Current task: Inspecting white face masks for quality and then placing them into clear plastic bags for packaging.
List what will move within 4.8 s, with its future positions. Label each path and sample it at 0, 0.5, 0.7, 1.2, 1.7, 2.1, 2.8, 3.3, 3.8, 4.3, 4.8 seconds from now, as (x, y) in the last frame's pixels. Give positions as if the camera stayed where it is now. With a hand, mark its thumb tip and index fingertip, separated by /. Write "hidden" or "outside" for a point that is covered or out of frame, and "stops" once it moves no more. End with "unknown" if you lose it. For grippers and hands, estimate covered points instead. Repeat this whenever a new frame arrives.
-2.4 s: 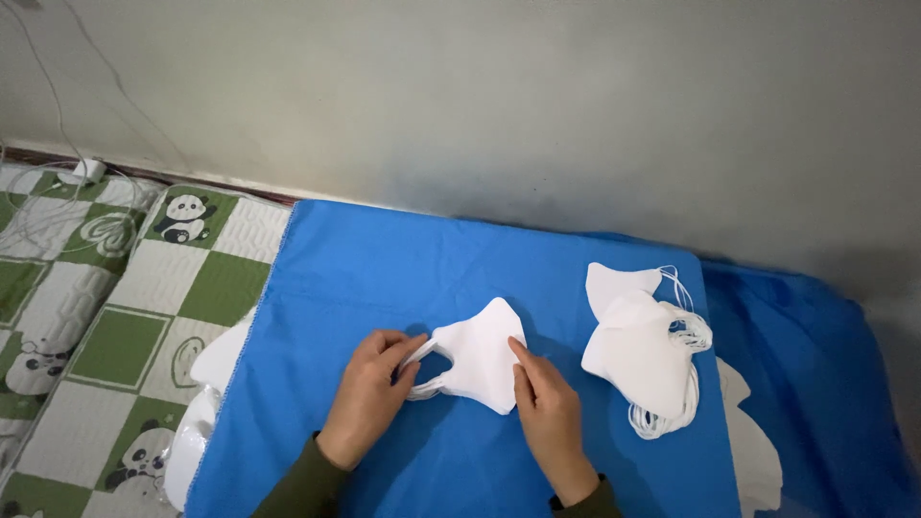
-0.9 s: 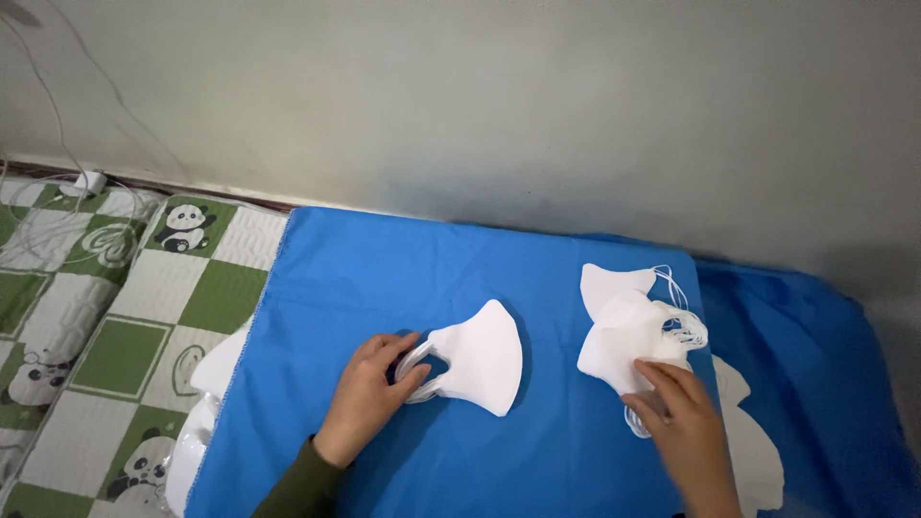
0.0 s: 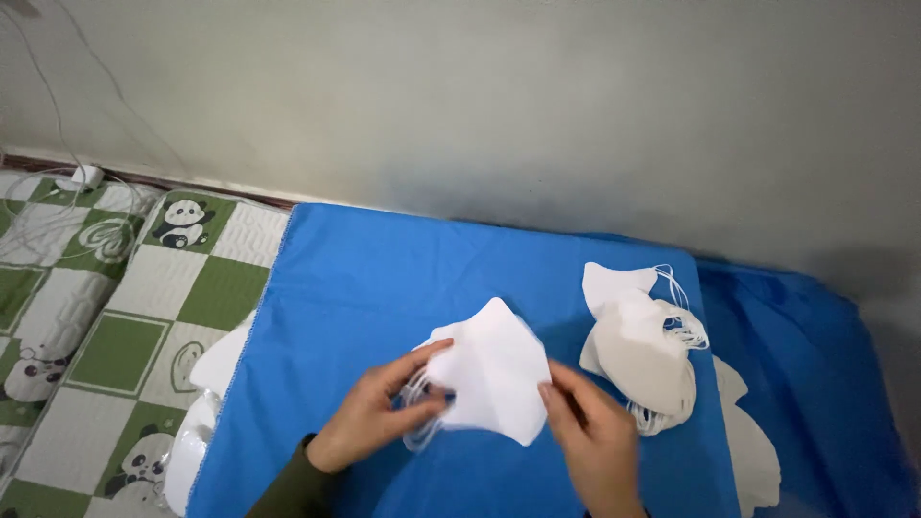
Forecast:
white face mask: (491, 378) (478, 356) (478, 356) (479, 357) (467, 354) stops
left hand: (443, 409)/(449, 341) (418, 365)/(424, 336) (418, 363)/(423, 335) (417, 364)/(425, 335) (420, 365)/(426, 337) (422, 366)/(426, 336) (422, 367)/(425, 335) (423, 369)/(425, 336) (425, 369)/(425, 334) (426, 366)/(422, 331) (426, 367)/(418, 328)
right hand: (543, 398)/(547, 368) (515, 359)/(522, 328) (513, 359)/(515, 330) (512, 357)/(513, 331) (516, 357)/(514, 328) (516, 357)/(514, 329) (514, 356)/(514, 330) (514, 355)/(512, 329) (515, 358)/(511, 329) (562, 365)/(567, 326) (614, 398)/(639, 358)

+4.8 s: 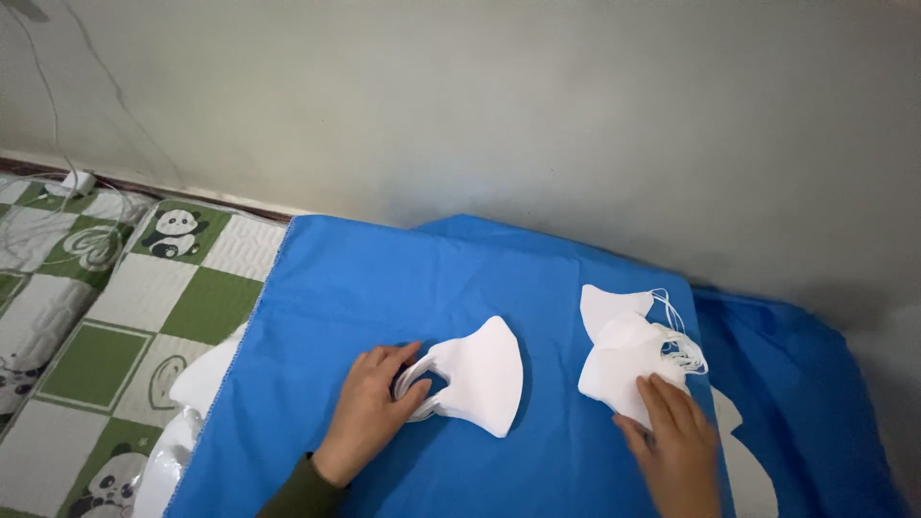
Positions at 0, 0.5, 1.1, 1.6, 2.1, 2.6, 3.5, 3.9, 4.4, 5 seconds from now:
white face mask: (633, 380) (634, 381) (663, 365) (505, 404) (481, 377) stops
left hand: (426, 387)/(419, 346) (428, 389)/(419, 348) (433, 385)/(421, 345) (446, 415)/(452, 376) (418, 377)/(425, 350) (417, 382)/(424, 352) (410, 388)/(421, 361) (421, 389)/(416, 352) (425, 387)/(415, 350) (451, 412)/(437, 330)
right hand: (613, 424)/(640, 384) (614, 428)/(633, 387) (682, 416)/(686, 398) (558, 416)/(558, 390) (517, 384)/(522, 350) (514, 382)/(516, 351) (512, 386)/(516, 353) (592, 418)/(615, 375) (626, 429)/(643, 396) (639, 447)/(637, 421)

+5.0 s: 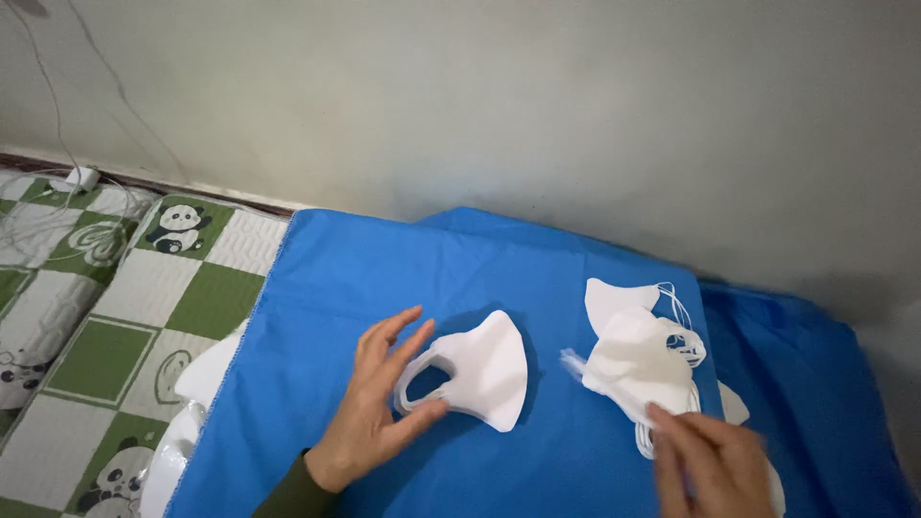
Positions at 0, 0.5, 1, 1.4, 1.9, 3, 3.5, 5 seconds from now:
white face mask: (638, 391) (490, 366) (485, 371) (483, 372) (486, 373) (486, 373) (486, 373) hidden
white face mask: hidden (644, 382) (644, 382) (644, 382) (644, 382) (642, 374) (560, 426) (483, 373)
left hand: (453, 408)/(439, 325) (420, 376)/(426, 344) (421, 378)/(425, 348) (419, 384)/(422, 352) (417, 380)/(421, 355) (429, 382)/(416, 343) (470, 487)/(464, 348) (421, 381)/(427, 353)
right hand: (645, 444)/(643, 417) (526, 383)/(538, 344) (520, 385)/(528, 346) (516, 384)/(523, 350) (521, 388)/(526, 351) (654, 426)/(661, 395) (595, 468)/(592, 443) (516, 390)/(522, 356)

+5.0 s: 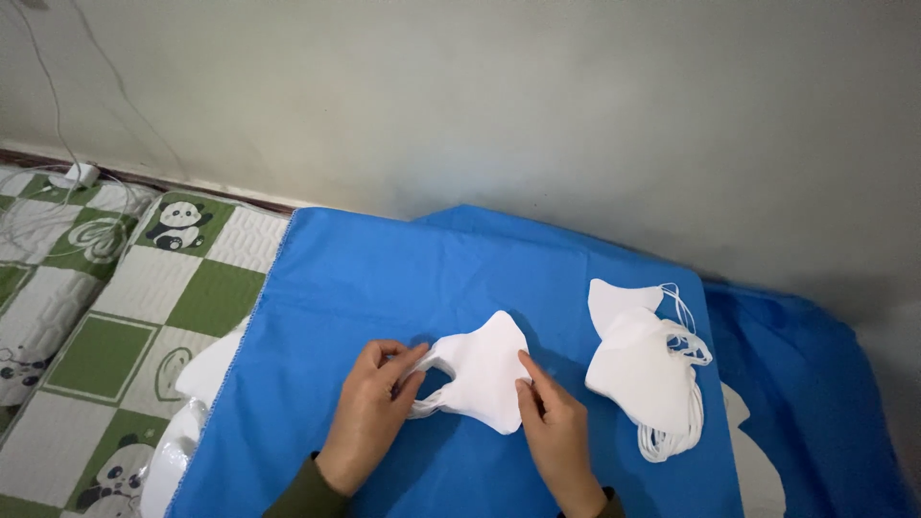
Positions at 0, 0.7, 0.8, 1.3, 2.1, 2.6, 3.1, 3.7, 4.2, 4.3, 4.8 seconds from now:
white face mask: (643, 380) (643, 380) (643, 380) (641, 372) (616, 416) (504, 379) (492, 370) stops
left hand: (422, 379)/(427, 351) (424, 379)/(424, 347) (427, 380)/(421, 345) (432, 379)/(418, 342) (463, 434)/(457, 342) (439, 390)/(447, 357) (428, 373)/(431, 347) (425, 373)/(429, 345) (418, 377)/(425, 353) (418, 376)/(424, 353) (429, 379)/(421, 342)
right hand: (517, 388)/(522, 354) (546, 394)/(561, 346) (575, 403)/(590, 359) (620, 421)/(637, 382) (655, 460)/(652, 428) (554, 399)/(561, 363) (530, 380)/(540, 344) (521, 383)/(529, 348) (522, 385)/(526, 352) (523, 385)/(526, 350) (598, 410)/(613, 370)

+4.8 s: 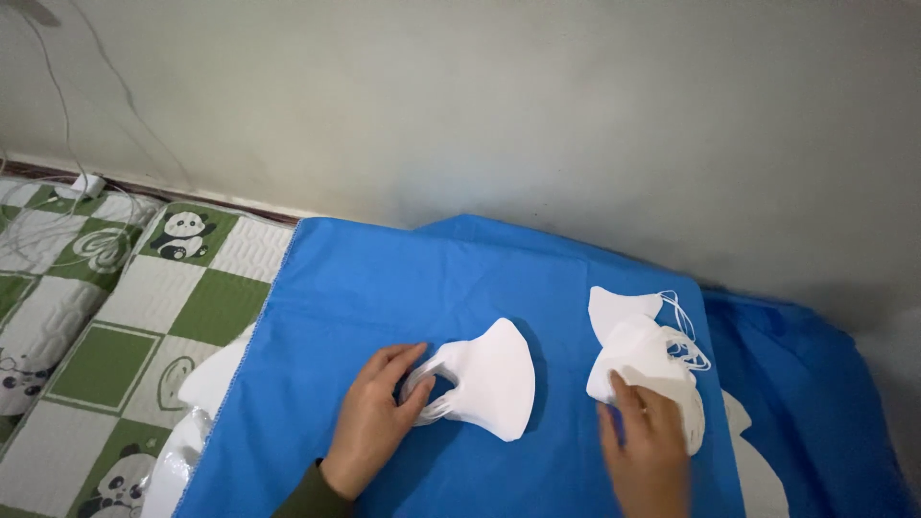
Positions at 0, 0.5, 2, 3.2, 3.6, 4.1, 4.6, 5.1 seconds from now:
white face mask: (645, 376) (642, 383) (501, 379) stops
white face mask: hidden hidden (644, 378) (644, 378) (644, 378) (640, 378) (660, 366) (528, 417)
left hand: (430, 385)/(422, 348) (431, 385)/(422, 348) (430, 385)/(437, 357) (417, 387)/(427, 358) (427, 389)/(420, 349) (429, 386)/(420, 346) (434, 387)/(428, 342) (447, 465)/(453, 344)
right hand: (598, 417)/(612, 377) (623, 432)/(638, 393) (547, 392)/(559, 352) (522, 393)/(521, 357) (593, 415)/(607, 377) (631, 429)/(647, 388) (677, 412)/(680, 389) (581, 443)/(584, 427)

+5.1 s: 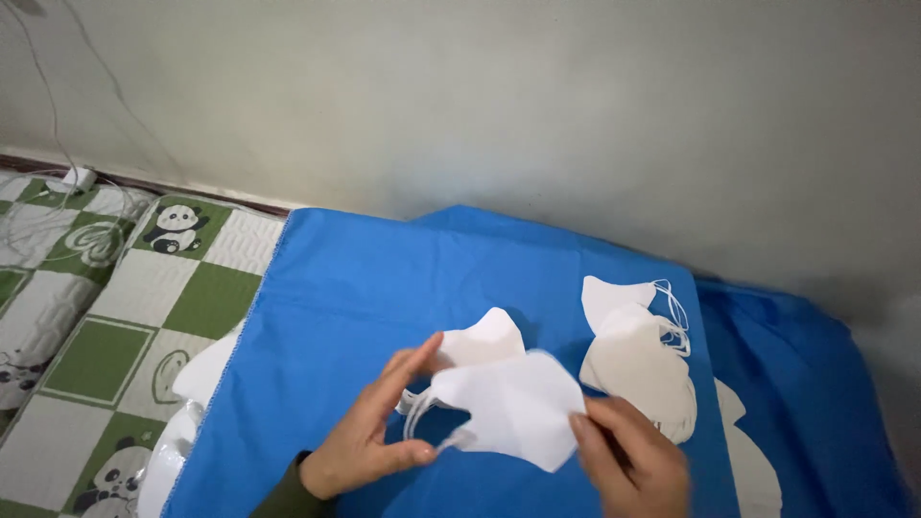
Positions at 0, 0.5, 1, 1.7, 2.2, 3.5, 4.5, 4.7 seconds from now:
white face mask: (518, 409) (486, 369) (479, 370) (481, 371) (481, 371) (481, 371) hidden hidden
white face mask: (640, 374) (640, 374) (640, 374) (640, 374) (640, 374) (656, 359) (485, 373) (482, 369)
left hand: (435, 457)/(444, 336) (415, 374)/(417, 343) (413, 380)/(415, 347) (408, 379)/(414, 353) (422, 381)/(412, 343) (427, 380)/(419, 336) (410, 375)/(421, 356) (413, 378)/(422, 355)
right hand: (572, 434)/(575, 418) (525, 374)/(532, 340) (517, 376)/(520, 343) (513, 383)/(512, 350) (603, 405)/(615, 369) (691, 401)/(691, 386) (536, 383)/(545, 347) (527, 382)/(532, 347)

